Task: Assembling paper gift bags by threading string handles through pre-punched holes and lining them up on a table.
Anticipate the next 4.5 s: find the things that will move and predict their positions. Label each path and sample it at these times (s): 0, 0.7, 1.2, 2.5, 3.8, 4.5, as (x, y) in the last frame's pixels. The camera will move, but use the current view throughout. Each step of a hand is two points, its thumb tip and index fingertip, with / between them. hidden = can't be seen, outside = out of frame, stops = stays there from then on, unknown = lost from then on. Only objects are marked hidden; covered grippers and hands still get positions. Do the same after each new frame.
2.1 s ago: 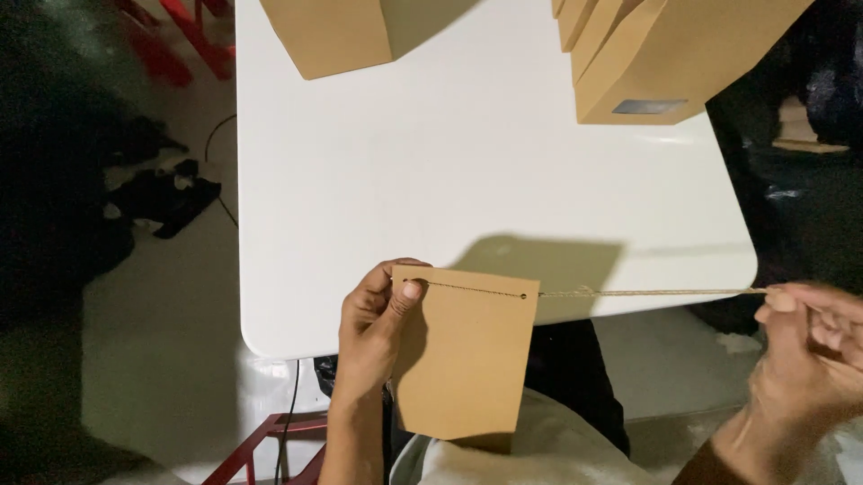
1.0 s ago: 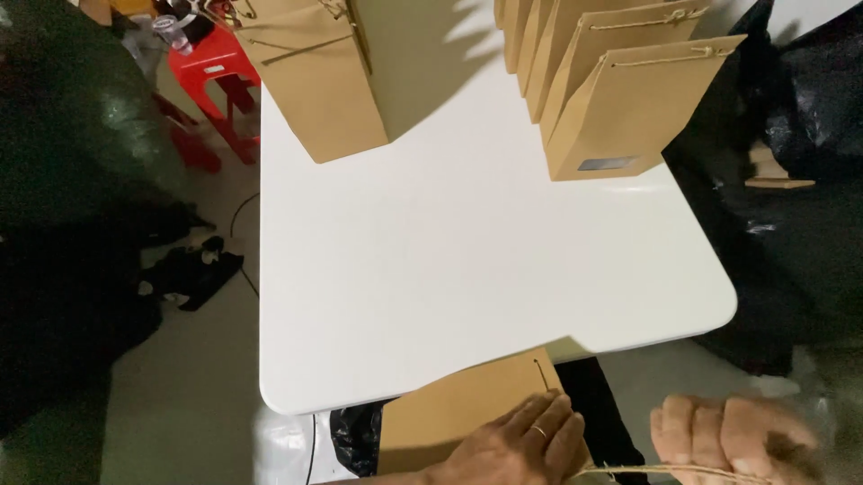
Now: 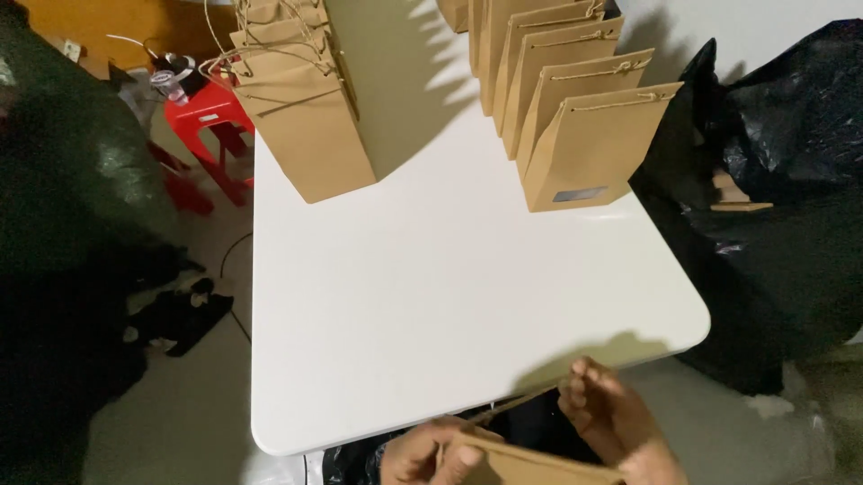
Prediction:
brown paper gift bag: (533, 467) (493, 417) (489, 422) (487, 405) (497, 412) (613, 176)
left hand: (464, 436)/(472, 429) (441, 359)/(446, 349) (445, 358)/(450, 353) (446, 358)/(451, 353) (409, 416)/(403, 376) (409, 380)/(403, 369)
right hand: (584, 371)/(580, 374) (541, 388)/(537, 370) (512, 367)/(508, 357) (508, 339)/(508, 349) (544, 439)/(551, 374) (628, 202)/(643, 152)

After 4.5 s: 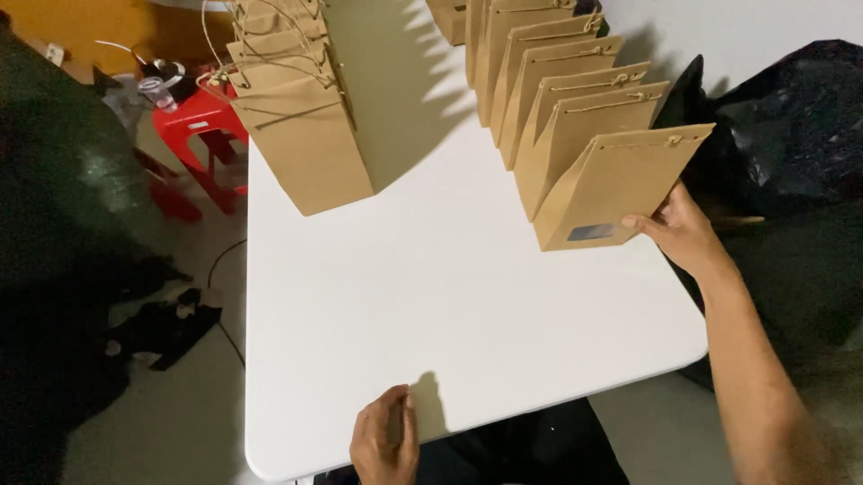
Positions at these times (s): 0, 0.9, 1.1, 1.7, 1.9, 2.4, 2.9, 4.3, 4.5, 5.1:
brown paper gift bag: (614, 191) (603, 176) stops
brown paper gift bag: (303, 148) (303, 148) (303, 148) (303, 148) (303, 148) (304, 143) (346, 239) (473, 449) (477, 446) (414, 446)
left hand: (408, 399)/(403, 388) (419, 391)/(416, 378) (412, 384)/(407, 368) (269, 179)/(244, 174) (267, 150)/(243, 147) (268, 131)/(262, 132) (288, 200)/(291, 214) (410, 406)/(420, 375) (426, 387)/(438, 390) (375, 375)/(384, 383)
right hand: (628, 217)/(642, 168) (595, 325)/(595, 304) (585, 340)/(579, 320) (588, 336)/(579, 320) (588, 336)/(579, 319) (589, 334)/(579, 319) (589, 336)/(579, 320) (532, 372)/(530, 363) (534, 374)/(532, 365) (631, 400)/(618, 390)

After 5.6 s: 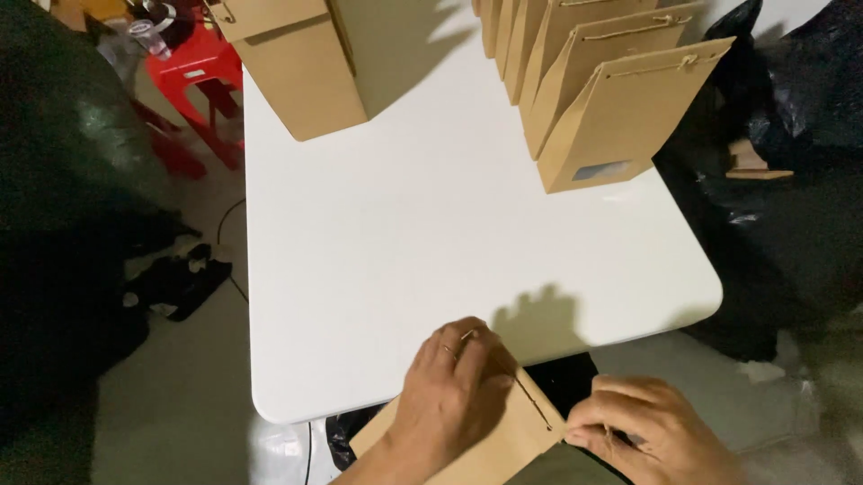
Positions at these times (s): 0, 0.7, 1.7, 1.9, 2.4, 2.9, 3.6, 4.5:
brown paper gift bag: (492, 431) (493, 431) (486, 396) (488, 397) (488, 390) (487, 382) (489, 384) (644, 211)
left hand: (499, 367)/(488, 338) (577, 460)/(574, 445) (445, 350)/(442, 347) (446, 347)/(445, 344) (448, 346)/(447, 345) (449, 346)/(445, 343) (448, 347)/(443, 343) (414, 360)/(401, 341)
right hand: (578, 425)/(579, 438) (588, 448)/(589, 445) (565, 349)/(549, 323) (531, 360)/(518, 349) (517, 342)/(499, 343) (502, 333)/(504, 334) (513, 330)/(492, 330) (672, 251)/(692, 189)

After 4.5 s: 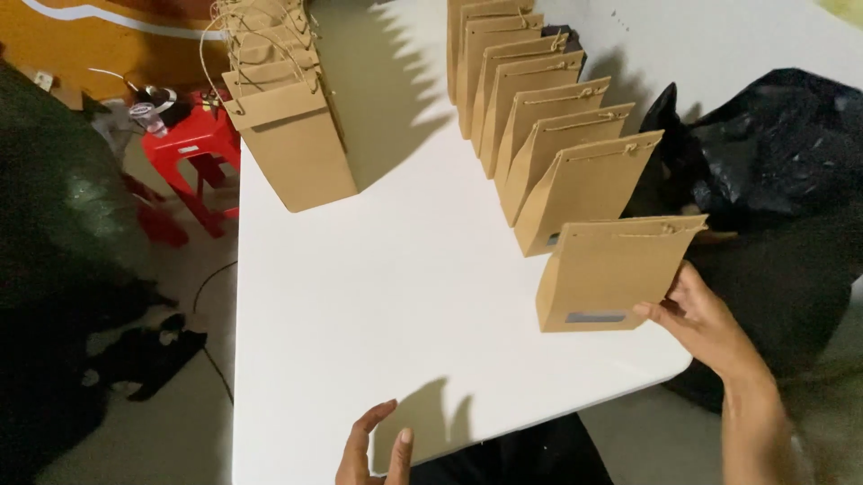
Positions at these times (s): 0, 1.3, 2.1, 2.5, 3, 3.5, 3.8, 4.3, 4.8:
brown paper gift bag: (614, 275) (520, 105) stops
brown paper gift bag: (294, 144) (294, 144) (294, 144) (294, 144) (307, 138) (373, 306) (407, 403) (416, 416) (430, 418)
left hand: (407, 430)/(393, 410) (407, 409)/(407, 404) (409, 394)/(397, 373) (226, 145)/(211, 155) (265, 108)/(258, 113) (304, 222)/(318, 222) (343, 333)/(354, 347) (367, 401)/(371, 423) (383, 403)/(387, 430)
right hand: (643, 311)/(652, 254) (540, 137)/(550, 117) (523, 196)/(527, 178) (487, 267)/(480, 245) (488, 263)/(481, 244) (488, 268)/(481, 248) (498, 271)/(484, 253) (482, 384)/(470, 350) (482, 400)/(477, 373)

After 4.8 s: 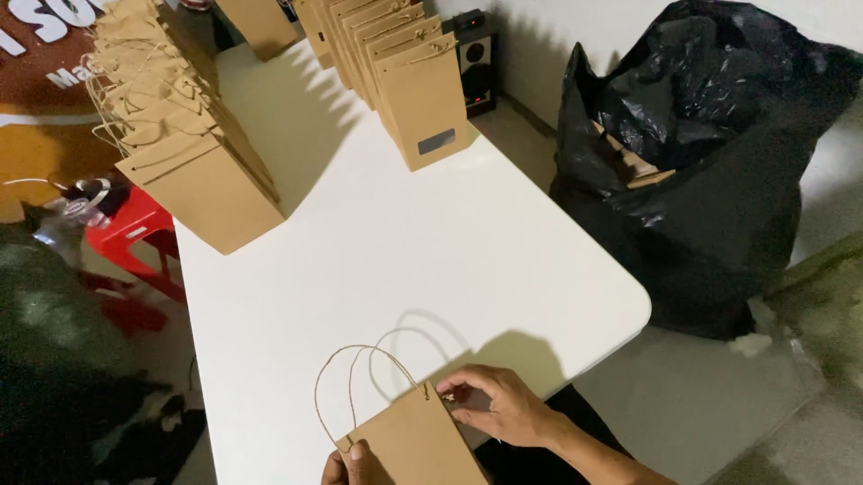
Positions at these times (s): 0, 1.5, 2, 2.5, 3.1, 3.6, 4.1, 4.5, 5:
brown paper gift bag: (411, 445) (521, 473) outside outside (477, 470) (479, 448) (480, 438) stops
left hand: (357, 446)/(369, 471) (508, 421)/(513, 423) outside/(533, 460) outside (397, 420)/(408, 440) (410, 419)/(411, 417) (417, 413)/(417, 412) stops
right hand: (454, 415)/(441, 390) (559, 418)/(559, 416) (470, 465)/(462, 463) (444, 309)/(451, 317) (512, 370)/(506, 372) (471, 405)/(473, 396) (495, 399)/(472, 401) (490, 389)/(467, 393) (481, 387)/(471, 383)

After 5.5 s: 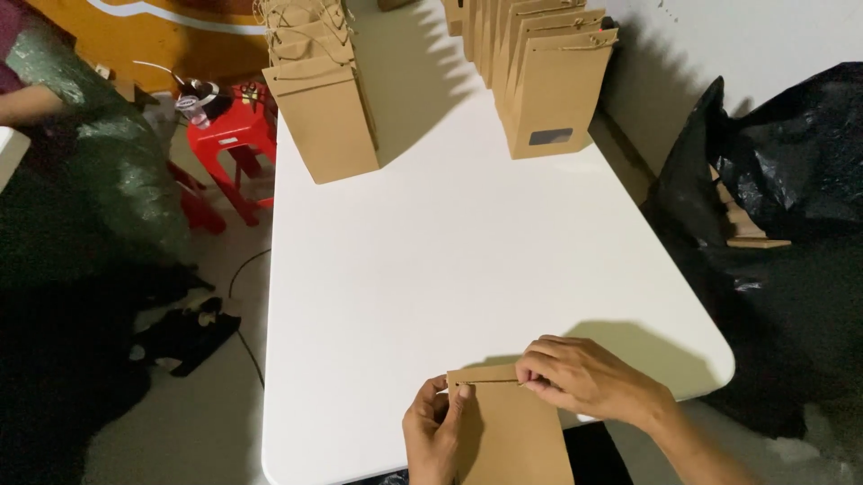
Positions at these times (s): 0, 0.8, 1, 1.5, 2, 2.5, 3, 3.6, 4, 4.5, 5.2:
brown paper gift bag: (510, 431) (509, 429) (508, 432) (484, 428) (592, 189) (571, 125) (577, 118) (569, 130) stops
brown paper gift bag: (326, 123) (326, 123) (326, 123) (326, 123) (326, 123) (326, 123) (326, 123) (326, 123) (323, 121) (397, 279) (452, 461)
left hand: (464, 385)/(466, 386) (464, 388)/(466, 385) (463, 387)/(464, 384) (424, 402)/(424, 394) (421, 406)/(418, 392) (428, 398)/(424, 383) (433, 399)/(427, 381) (268, 113)/(251, 115) (284, 81)/(270, 78) (319, 225)/(327, 228) (391, 384)/(408, 391)
right hand: (531, 382)/(535, 386) (529, 385)/(524, 379) (536, 382)/(537, 380) outside/(524, 423) (604, 224)/(611, 188) (577, 169)/(588, 156) (582, 168)/(604, 131) (564, 209)/(571, 198) (565, 206)/(569, 195) (564, 208)/(566, 199) (518, 386)/(501, 339)

